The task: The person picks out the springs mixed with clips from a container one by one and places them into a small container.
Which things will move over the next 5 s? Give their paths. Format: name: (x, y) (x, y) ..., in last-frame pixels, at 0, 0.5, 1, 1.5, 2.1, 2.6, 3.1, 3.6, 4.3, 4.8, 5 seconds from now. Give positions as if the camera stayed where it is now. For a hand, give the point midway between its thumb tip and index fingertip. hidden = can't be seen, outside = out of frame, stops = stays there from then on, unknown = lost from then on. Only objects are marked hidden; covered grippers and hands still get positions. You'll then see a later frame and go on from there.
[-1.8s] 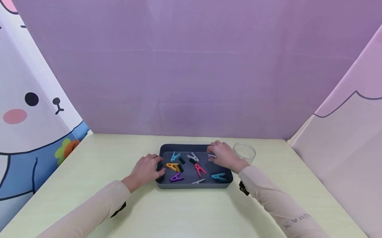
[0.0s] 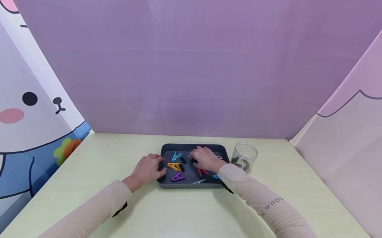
black spring: (194, 161) (194, 161) (192, 162) (191, 164) (193, 161) (200, 157) (214, 153) (229, 147) (243, 147) stops
right hand: (190, 163) (190, 162) (189, 163) (189, 164) (191, 162) (198, 158) (212, 154) (227, 149) (241, 148) (243, 152) (243, 152)

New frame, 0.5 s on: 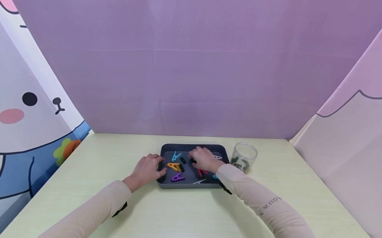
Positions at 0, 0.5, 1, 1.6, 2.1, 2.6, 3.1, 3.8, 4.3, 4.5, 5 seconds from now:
black spring: (193, 161) (192, 162) (191, 164) (192, 161) (199, 157) (213, 153) (229, 147) (242, 147) (243, 150) (243, 150) hidden
right hand: (189, 162) (189, 163) (189, 164) (191, 162) (198, 158) (212, 154) (227, 149) (241, 148) (243, 152) stops

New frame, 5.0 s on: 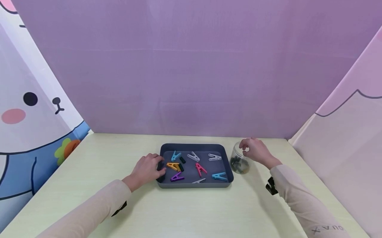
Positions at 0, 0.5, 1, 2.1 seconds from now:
right hand: (241, 151) (241, 149) (232, 143) (197, 160)

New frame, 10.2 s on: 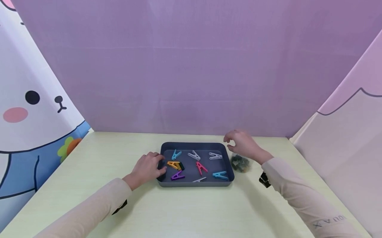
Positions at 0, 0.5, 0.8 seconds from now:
right hand: (225, 145) (208, 154) (200, 160)

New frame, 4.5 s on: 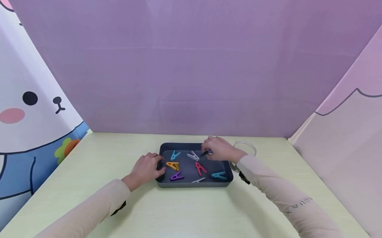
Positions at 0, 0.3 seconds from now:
black spring: (205, 153) (213, 150)
right hand: (204, 156) (212, 152)

